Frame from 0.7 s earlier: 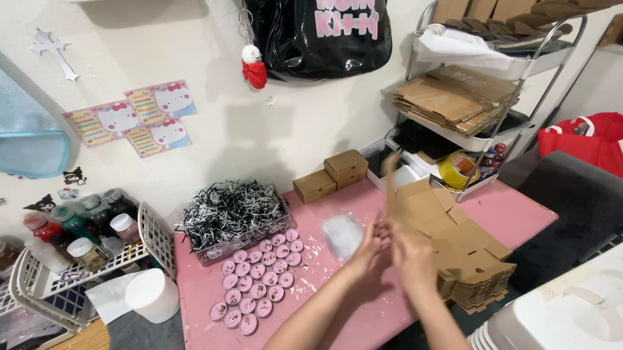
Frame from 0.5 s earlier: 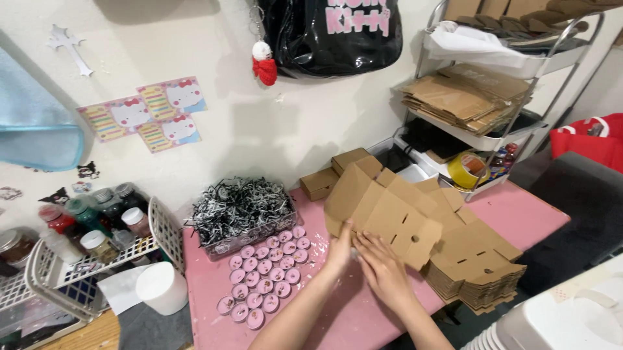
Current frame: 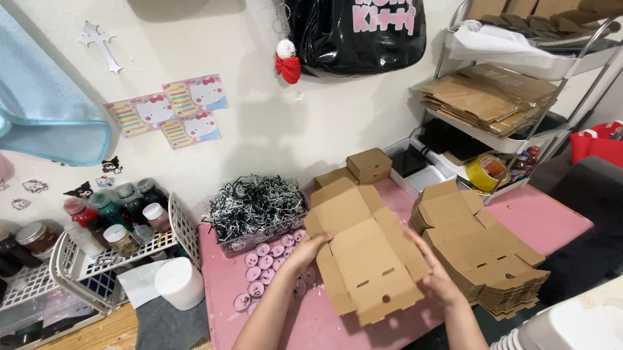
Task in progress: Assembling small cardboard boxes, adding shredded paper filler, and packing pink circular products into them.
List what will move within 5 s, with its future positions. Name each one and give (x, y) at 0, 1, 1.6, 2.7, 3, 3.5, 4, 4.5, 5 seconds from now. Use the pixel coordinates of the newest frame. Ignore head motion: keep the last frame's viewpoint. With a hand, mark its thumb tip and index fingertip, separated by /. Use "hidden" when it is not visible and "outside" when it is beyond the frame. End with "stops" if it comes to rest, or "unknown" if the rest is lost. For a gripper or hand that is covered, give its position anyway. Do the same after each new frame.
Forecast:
brown cardboard folding box: (364, 253) (357, 241) (363, 240) (360, 242) (358, 241) (360, 243) (363, 245) (357, 251) (356, 252)
left hand: (329, 235)/(334, 233) (340, 268)/(317, 224) (335, 276)/(330, 222) (342, 261)/(332, 236) (341, 262)/(331, 237) (350, 263)/(340, 239) (348, 260)/(335, 237) (306, 230)/(307, 216) (280, 221)/(268, 193)
right hand: (418, 273)/(413, 228) (395, 247)/(386, 223) (385, 253)/(394, 223) (369, 260)/(383, 234) (370, 260)/(379, 239) (383, 252)/(377, 238) (384, 250)/(380, 244) (345, 227)/(344, 205) (278, 207)/(275, 196)

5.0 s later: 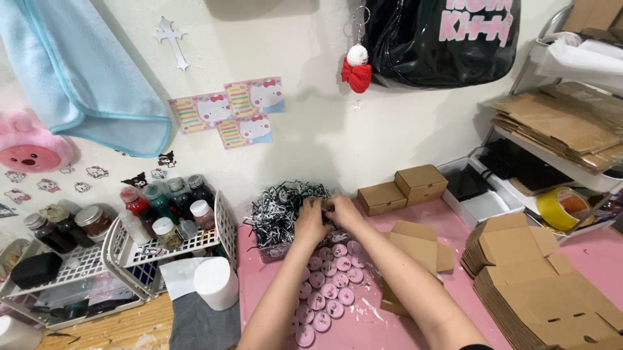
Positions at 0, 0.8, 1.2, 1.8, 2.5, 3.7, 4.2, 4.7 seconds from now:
brown cardboard folding box: (413, 272) (413, 272) (413, 272) (413, 272) (416, 278) (404, 248) (407, 257) (415, 253)
clump of black and white shredded paper: hidden (330, 205) (361, 189) (450, 216) (431, 277) (408, 252) (414, 273) (417, 271)
left hand: (329, 230)/(320, 199) (328, 217)/(321, 210) (310, 217)/(310, 218) (321, 213)/(324, 196) (401, 335)/(412, 290) (402, 267)/(399, 234) (411, 296)/(403, 260) (407, 287)/(411, 251)
right hand: (326, 214)/(324, 202) (329, 213)/(330, 198) (366, 191)/(364, 185) (472, 230)/(463, 213) (446, 284)/(434, 273) (422, 260)/(418, 235) (421, 275)/(424, 264) (428, 271)/(427, 258)

